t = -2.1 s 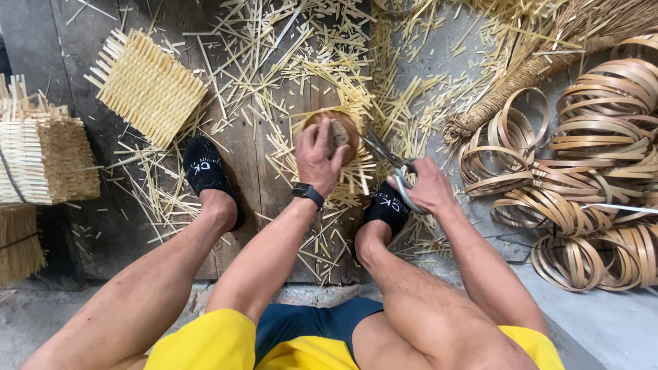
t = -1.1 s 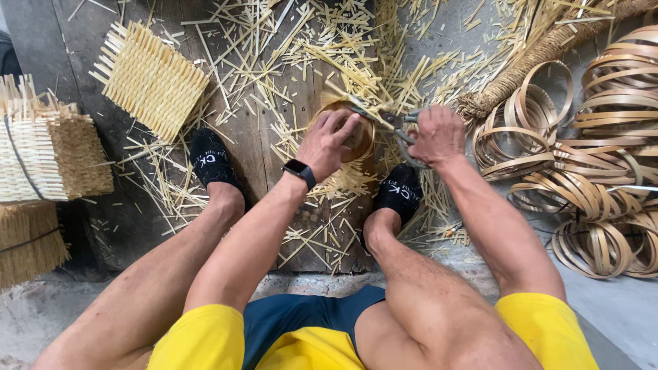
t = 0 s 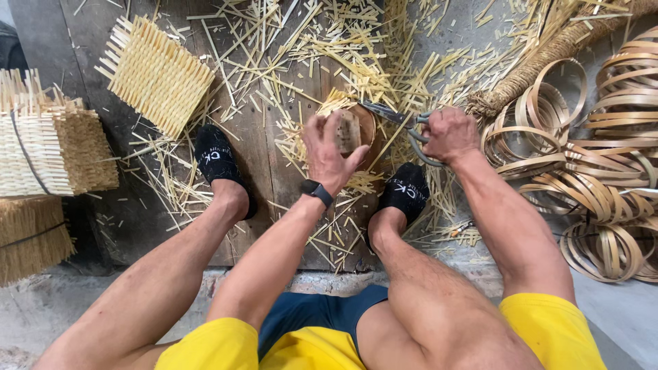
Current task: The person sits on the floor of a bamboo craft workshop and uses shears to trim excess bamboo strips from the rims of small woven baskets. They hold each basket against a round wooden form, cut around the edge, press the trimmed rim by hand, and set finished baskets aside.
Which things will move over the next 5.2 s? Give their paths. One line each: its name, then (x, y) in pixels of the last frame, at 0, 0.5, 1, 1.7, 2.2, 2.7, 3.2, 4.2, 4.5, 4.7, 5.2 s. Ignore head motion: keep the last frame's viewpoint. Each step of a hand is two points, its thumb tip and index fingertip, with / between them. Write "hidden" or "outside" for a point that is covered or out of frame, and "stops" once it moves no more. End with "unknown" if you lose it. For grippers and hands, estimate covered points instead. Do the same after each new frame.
large metal shears: (405, 120) (405, 121) (408, 122) (395, 119) (393, 120) (393, 118) (466, 79) (453, 96) stops
round wooden form with block handle: (347, 129) (344, 130) (346, 132) (343, 134) (347, 135) (345, 139) (346, 132) (347, 145) (350, 149) (352, 151) (348, 133)
small round woven basket: (345, 127) (343, 128) (346, 131) (342, 133) (347, 135) (345, 139) (346, 131) (348, 140) (352, 141) (354, 144) (349, 134)
left hand: (363, 150)/(339, 112) (350, 150)/(333, 114) (336, 155)/(349, 124) (348, 160)/(358, 140) (342, 162)/(359, 146) (333, 162)/(352, 155) (350, 161)/(350, 125) (335, 121)/(331, 114) (350, 120)/(352, 112) (349, 119)/(348, 113) (326, 150)/(329, 145)
right hand: (433, 126)/(439, 125) (424, 128)/(436, 127) (423, 131)/(439, 123) (422, 128)/(433, 120) (415, 129)/(430, 122) (420, 124)/(432, 121) (457, 113)/(484, 103) (374, 137)/(381, 133) (377, 135)/(379, 130) (377, 130)/(379, 129) (375, 135)/(378, 139)

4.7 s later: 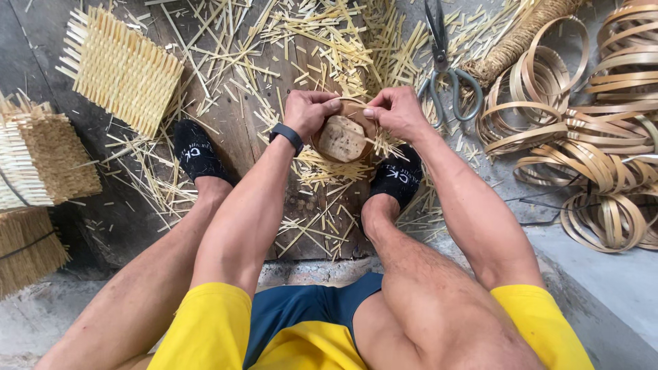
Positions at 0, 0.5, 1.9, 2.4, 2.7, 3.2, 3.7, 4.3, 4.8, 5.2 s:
round wooden form with block handle: (343, 134) (338, 116) (382, 108) (355, 111) (330, 105) (338, 107) hidden hidden hidden hidden
small round woven basket: (344, 126) (338, 116) outside outside outside hidden hidden hidden hidden hidden
woven bamboo mat for basket body: (126, 70) (126, 70) (126, 70) (126, 70) (126, 70) (135, 63) (305, 107) stops
left hand: (337, 100)/(336, 95) (316, 135)/(320, 130) outside (331, 97)/(339, 103) (282, 88)/(269, 77) (180, 96)/(171, 86) (315, 144)/(324, 130) (294, 117)/(287, 110) (266, 114)/(237, 96) (229, 91)/(194, 71)
right hand: (366, 110)/(369, 109) (365, 116)/(369, 120) (401, 114)/(388, 105) (378, 108)/(360, 108) (354, 113)/(350, 113) (384, 121)/(377, 125) (373, 102)/(368, 95) (360, 107)/(364, 96) (487, 117)/(502, 115) (505, 135)/(514, 134)

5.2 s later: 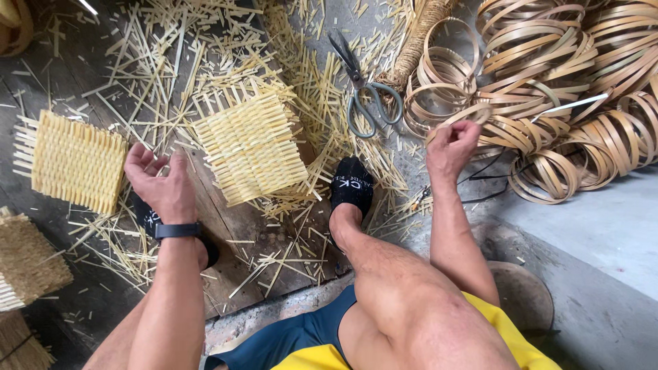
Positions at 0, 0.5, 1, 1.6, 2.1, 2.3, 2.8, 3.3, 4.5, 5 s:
thin bamboo ring: (460, 120) (450, 88) (444, 100) (325, 152) (334, 195) (335, 188) (283, 142) (267, 132) (274, 131) (279, 129)
left hand: (182, 152)/(144, 143) (205, 149)/(174, 137) (216, 144)/(198, 131) (274, 126)/(287, 115) (244, 102)/(280, 159) (239, 106)/(278, 153) (226, 104)/(227, 122) (217, 110)/(223, 120) (242, 139)/(236, 136) (248, 138)/(242, 135)
right hand: (443, 127)/(450, 124) (433, 104)/(435, 99) (435, 103)/(432, 98) (327, 134)/(323, 103) (298, 157)/(303, 155) (280, 148)/(296, 143) (305, 76)/(311, 107) (301, 114)/(303, 112) (303, 116)/(303, 110) (306, 115)/(307, 107)

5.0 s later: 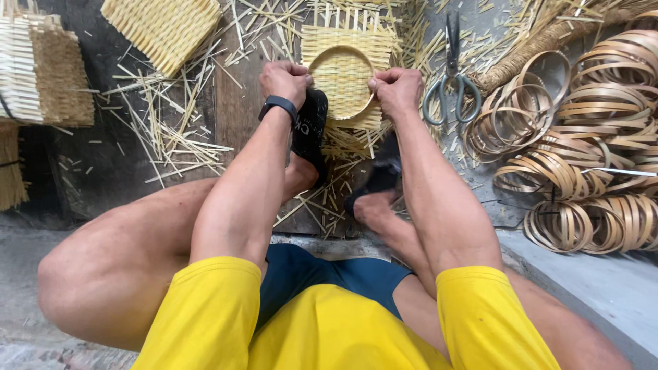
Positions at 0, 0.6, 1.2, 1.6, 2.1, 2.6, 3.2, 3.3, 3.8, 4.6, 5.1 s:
large metal shears: (451, 73) (451, 73) (451, 73) (451, 73) (451, 73) (448, 75) (456, 84) (459, 82) (410, 110) (395, 93) (393, 96)
round wooden form with block handle: hidden hidden hidden hidden hidden (320, 80) (340, 88) (338, 89) (337, 91) (343, 99) (343, 100)
woven bamboo mat for basket body: (345, 72) (345, 72) (352, 78) (351, 88) (344, 82) (322, 79) (339, 87) (338, 88) (337, 90) (341, 96) (341, 95)
thin bamboo ring: (340, 83) (339, 91) (345, 97) (344, 103) (334, 86) hidden hidden hidden hidden hidden hidden
left hand: (307, 77)/(304, 72) (315, 75)/(311, 59) (356, 57)/(352, 56) (351, 61)/(345, 65) (342, 59)/(341, 40) (313, 114)/(315, 102) (348, 115)/(354, 65) (343, 113)/(350, 66) (338, 115)/(336, 73) (334, 119)/(352, 86) (334, 122)/(349, 90)
right hand: (372, 83)/(375, 76) (365, 92)/(369, 103) (341, 124)/(336, 142) (366, 80)/(369, 92) (464, 47)/(474, 51) (429, 111)/(453, 99) (428, 111)/(419, 118) (427, 111)/(418, 120) (391, 135)/(401, 138) (412, 110)/(421, 113) (411, 117)/(420, 115)

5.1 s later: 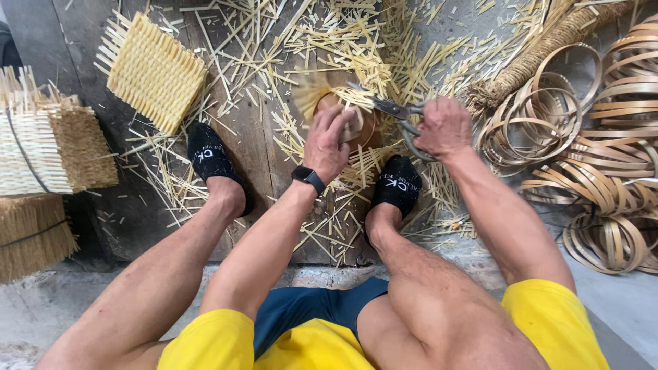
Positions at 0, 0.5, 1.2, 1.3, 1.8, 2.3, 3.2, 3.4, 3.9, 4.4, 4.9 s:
large metal shears: (396, 111) (403, 109) (393, 105) (403, 106) (408, 108) (410, 100) (448, 96) (397, 120) (445, 88) (443, 83) (443, 83)
round wooden form with block handle: (345, 121) (342, 118) (343, 120) (345, 116) (347, 117) (345, 117) (344, 125) (344, 128) (342, 126) (344, 133) (350, 144)
woven bamboo mat for basket body: (342, 116) (343, 114) (343, 116) (345, 113) (347, 115) (345, 116) (344, 123) (344, 126) (342, 125) (346, 130) (351, 136)
left hand: (340, 144)/(349, 111) (341, 141)/(353, 114) (342, 148)/(358, 128) (344, 146)/(350, 114) (336, 138)/(350, 100) (356, 144)/(363, 110) (348, 147)/(346, 105) (344, 153)/(351, 111) (347, 144)/(336, 102) (333, 105)/(326, 99) (343, 119)/(344, 108)
right hand: (426, 123)/(436, 120) (421, 112)/(436, 110) (417, 116)/(431, 109) (425, 115)/(437, 113) (427, 115)/(440, 113) (427, 116)/(442, 108) (436, 116)/(457, 113) (413, 137)/(435, 124) (437, 111)/(466, 108) (368, 125)/(373, 114) (371, 133)/(370, 121)

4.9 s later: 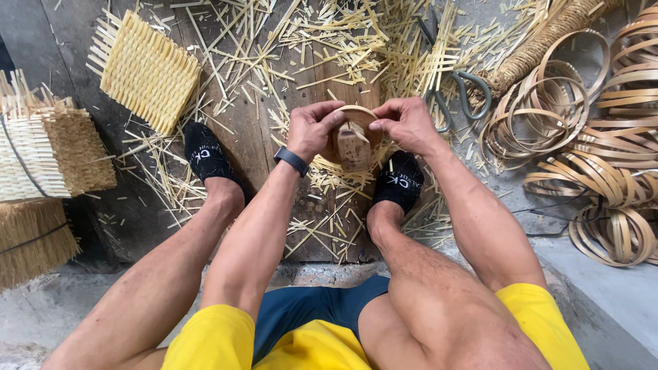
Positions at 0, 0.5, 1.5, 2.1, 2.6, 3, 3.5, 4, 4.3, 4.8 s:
round wooden form with block handle: (351, 140) (344, 120) (361, 121) (382, 120) (384, 123) (346, 121) (327, 125) (327, 125) (327, 125) hidden
woven bamboo mat for basket body: (351, 132) (346, 123) (355, 111) (330, 104) outside hidden hidden hidden hidden hidden
square woven bamboo mat: (149, 72) (149, 72) (149, 72) (149, 72) (149, 72) (149, 72) (149, 65) (87, 40) (233, 47) (327, 122)
left hand: (342, 114)/(343, 103) (322, 132)/(328, 130) (354, 102)/(351, 94) (306, 61)/(314, 85) outside (328, 103)/(332, 101) (193, 92)/(184, 81) (103, 55)/(102, 52) (259, 98)/(269, 87) (322, 150)/(304, 128)
right hand: (372, 127)/(370, 116) (371, 126)/(371, 125) (357, 128)/(368, 124) (398, 120)/(389, 116) (401, 122)/(389, 119) (379, 109)/(365, 108) (386, 126)/(380, 123) (390, 160)/(378, 140) (454, 41)/(485, 16) (363, 120)/(369, 116)

